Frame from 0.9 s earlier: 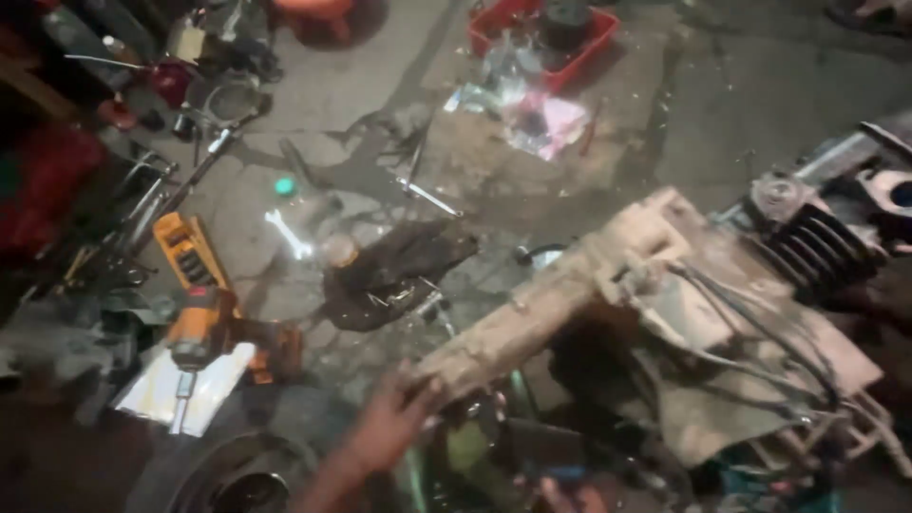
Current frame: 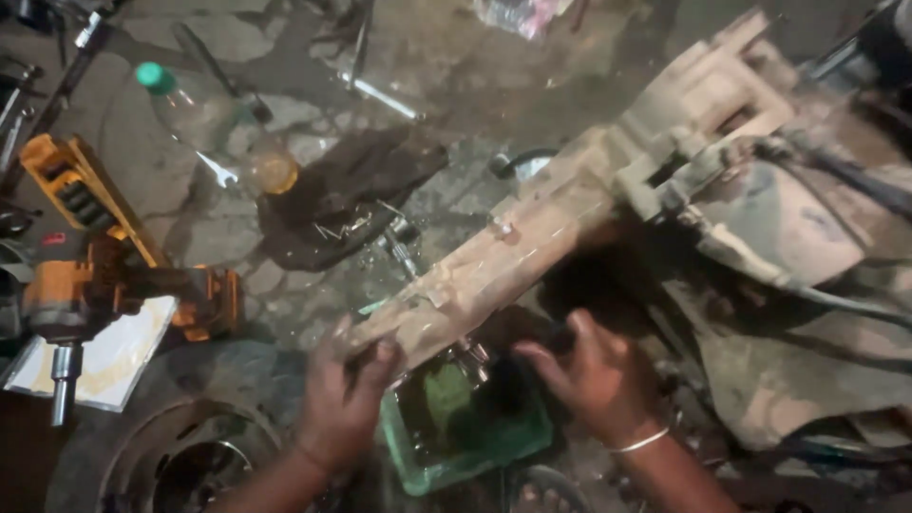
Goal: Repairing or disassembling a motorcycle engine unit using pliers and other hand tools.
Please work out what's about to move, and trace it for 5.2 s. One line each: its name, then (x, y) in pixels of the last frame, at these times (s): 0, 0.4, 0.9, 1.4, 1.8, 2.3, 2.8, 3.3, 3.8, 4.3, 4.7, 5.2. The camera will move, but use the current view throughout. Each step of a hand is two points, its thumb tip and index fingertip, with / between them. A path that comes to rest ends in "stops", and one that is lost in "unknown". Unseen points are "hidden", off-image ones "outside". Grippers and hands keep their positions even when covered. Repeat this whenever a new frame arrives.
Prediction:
blue-handled metal scraper: (559, 336) (538, 332) (535, 315) (540, 312) (599, 311) (572, 286) (518, 313) (551, 302) (544, 304) (536, 317) (530, 326) (566, 338)
left hand: (387, 347)/(388, 336) (376, 343)/(380, 360) (367, 340)/(367, 335) (375, 339)/(375, 336) (389, 344)/(371, 320) (386, 340)/(385, 334) (383, 328)/(388, 326) (404, 345)/(406, 327) (391, 363)/(397, 332) (385, 344)/(390, 336) (403, 334)/(400, 325) (396, 322)/(395, 304)
right hand: (524, 350)/(567, 324) (512, 345)/(558, 320) (520, 327)/(561, 298) (522, 327)/(565, 295) (586, 324)/(611, 302) (562, 348)/(567, 313) (533, 360)/(549, 324) (567, 329)/(561, 322) (544, 353)/(561, 302) (498, 372)/(514, 345) (543, 368)/(529, 325) (556, 351)/(570, 286)

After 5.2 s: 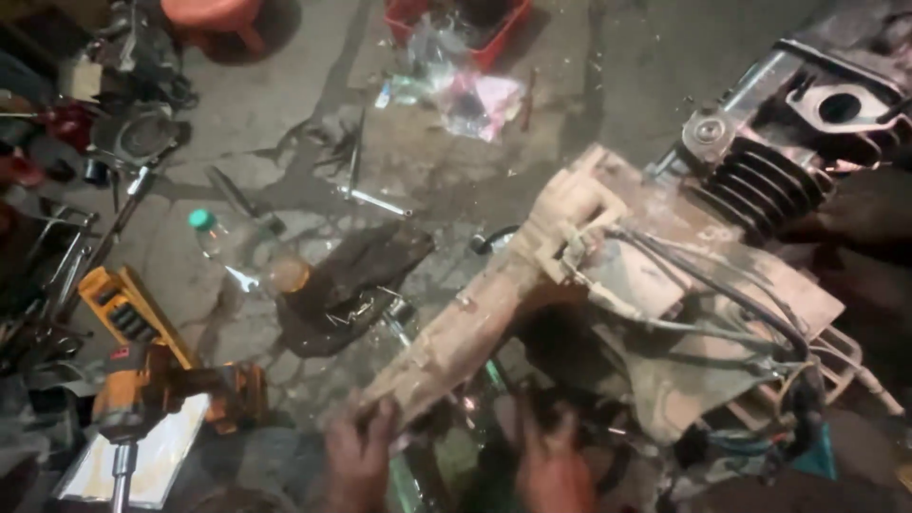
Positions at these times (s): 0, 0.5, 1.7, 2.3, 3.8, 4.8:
blue-handled metal scraper: (522, 405) (499, 399) hidden (525, 441) hidden hidden
left hand: (380, 404)/(381, 392) (386, 414)/(382, 412) (382, 406)/(385, 403) (391, 420)/(391, 399) (424, 421)/(424, 412) (407, 430)/(402, 419)
right hand: (516, 418)/(518, 361) (495, 425)/(500, 402) (490, 421)/(492, 397) (528, 457)/(538, 423) outside (729, 508)/(720, 485)

